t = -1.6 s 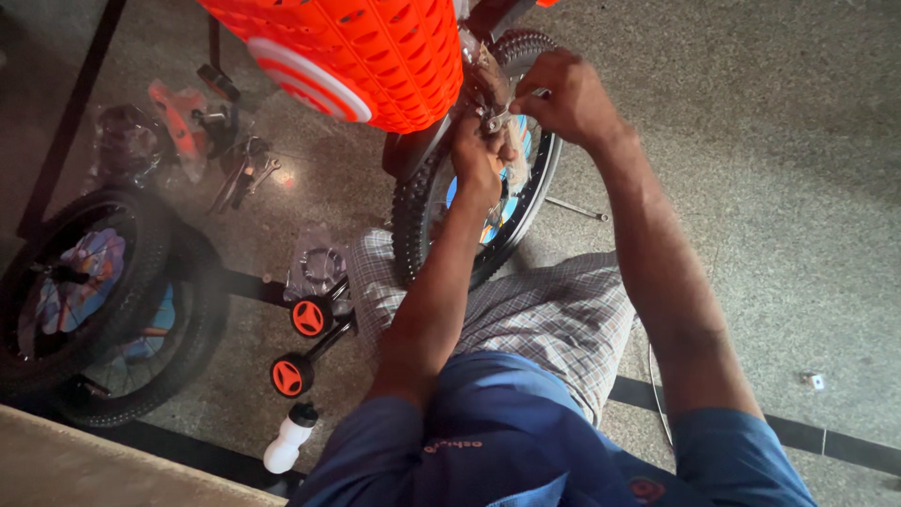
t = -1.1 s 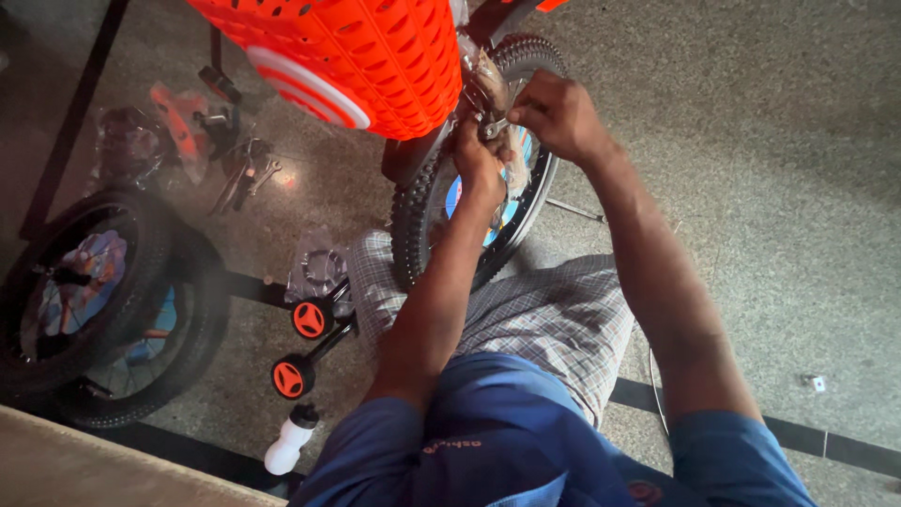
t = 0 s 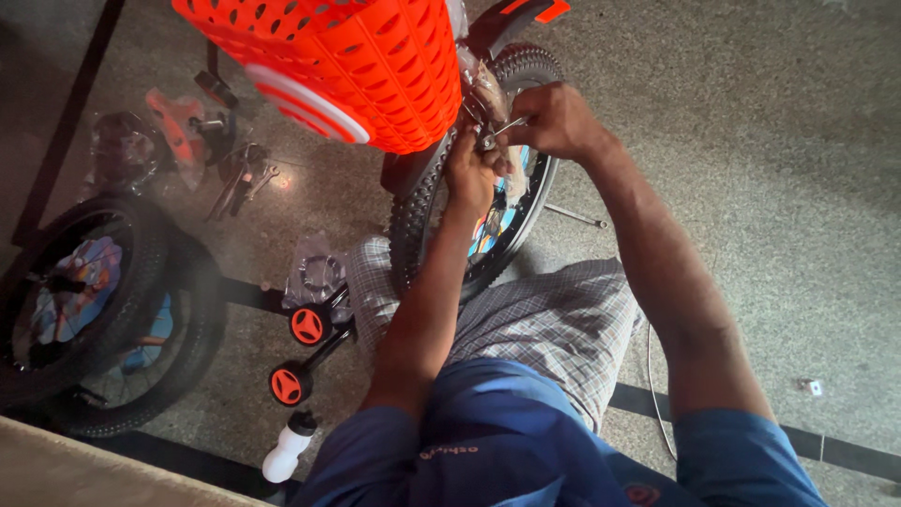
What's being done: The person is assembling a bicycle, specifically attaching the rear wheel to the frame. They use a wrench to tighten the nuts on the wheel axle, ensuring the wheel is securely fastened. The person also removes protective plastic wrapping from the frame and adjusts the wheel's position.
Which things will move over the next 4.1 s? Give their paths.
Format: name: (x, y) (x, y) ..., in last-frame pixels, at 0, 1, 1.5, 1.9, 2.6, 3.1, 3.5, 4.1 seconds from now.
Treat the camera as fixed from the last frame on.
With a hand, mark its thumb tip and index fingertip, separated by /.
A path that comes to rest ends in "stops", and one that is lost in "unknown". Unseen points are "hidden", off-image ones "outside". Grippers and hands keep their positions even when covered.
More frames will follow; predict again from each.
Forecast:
small silver wrench: (507, 127) (508, 126) (505, 134) (499, 137) (503, 139) (498, 163) (434, 239) hidden
left hand: (467, 129)/(490, 133) (468, 128)/(488, 137) (471, 128)/(488, 133) (464, 128)/(479, 137) (465, 134)/(484, 132) (514, 190)/(516, 194) (424, 236)/(431, 230) (403, 137)/(416, 125)
right hand: (503, 142)/(520, 126) (502, 141)/(518, 124) (503, 132)/(523, 125) (502, 138)/(531, 130) (520, 133)/(538, 136) (518, 143)/(528, 127) (497, 155)/(506, 132) (498, 152)/(515, 130)

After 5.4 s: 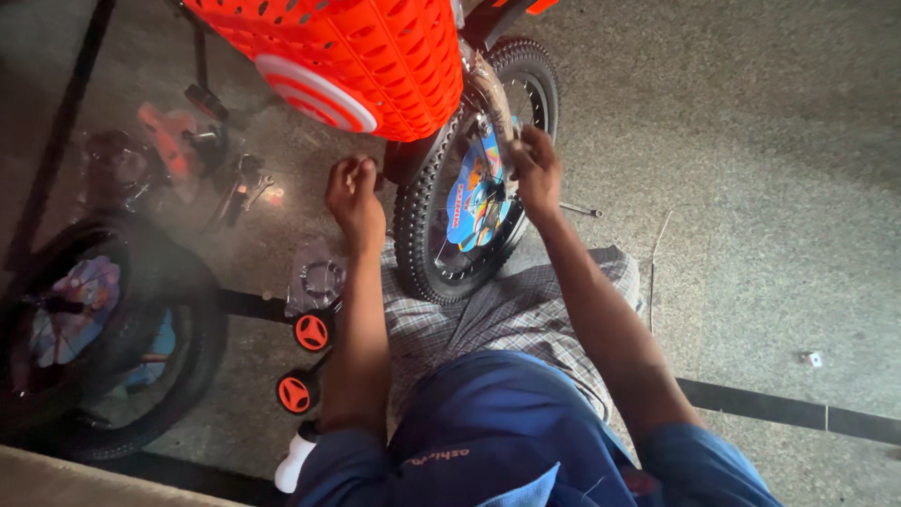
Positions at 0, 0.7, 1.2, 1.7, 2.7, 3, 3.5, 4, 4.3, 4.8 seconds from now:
child's bicycle with orange basket: (450, 118) (454, 124) (454, 124) (454, 124) (454, 124) (454, 124) (454, 124) (454, 124) (457, 123) (471, 107)
small silver wrench: (377, 173) (539, 233) (570, 225) hidden hidden hidden hidden hidden hidden hidden
thin brake cable: (652, 289) (652, 289) (678, 296) (724, 255) (530, 259) (491, 265) (431, 291) (384, 301) (413, 321) (413, 296)
left hand: (369, 163)/(365, 158) (540, 233)/(535, 229) (573, 230)/(571, 225) (590, 254)/(588, 236) (493, 245)/(491, 239) (469, 243)/(467, 235) (443, 234)/(446, 216) (421, 238)/(419, 203) (388, 197)/(416, 201) (469, 215)/(484, 209)
right hand: (518, 149)/(520, 139) (570, 244)/(568, 239) (652, 303)/(665, 298) (689, 266)/(691, 263) (531, 252)/(531, 237) (513, 249)/(514, 233) (482, 253)/(481, 234) (444, 262)/(437, 239) (450, 276)/(444, 262) (451, 261)/(445, 243)

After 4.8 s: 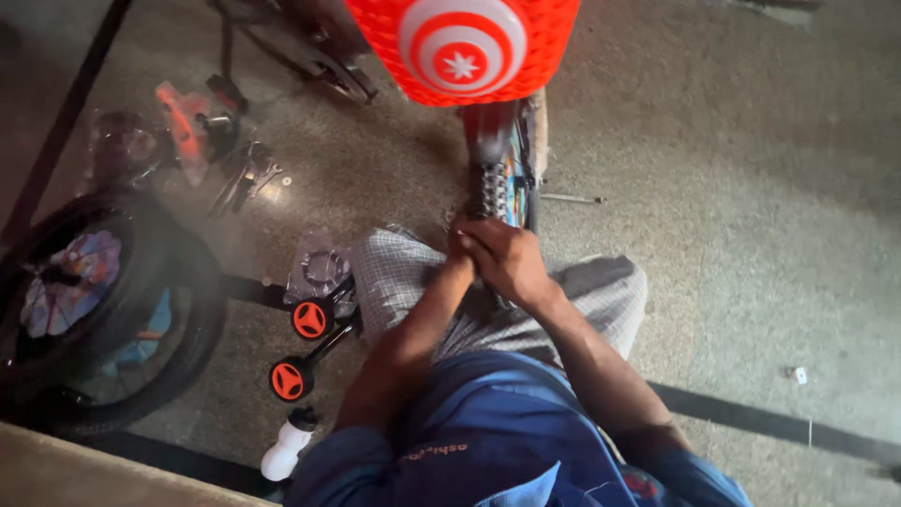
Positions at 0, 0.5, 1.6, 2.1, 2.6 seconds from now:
child's bicycle with orange basket: (490, 107) (580, 68) (574, 91) (570, 85) (595, 68)
thin brake cable: (462, 231) (597, 183) (456, 166) (535, 179) (571, 170)
left hand: (479, 210)/(494, 206) (597, 188)/(602, 186) (380, 44)/(360, 22) outside outside
right hand: (466, 243)/(462, 226) (606, 178)/(606, 169) (468, 178)/(468, 170) (543, 188)/(544, 184) (578, 179)/(579, 172)

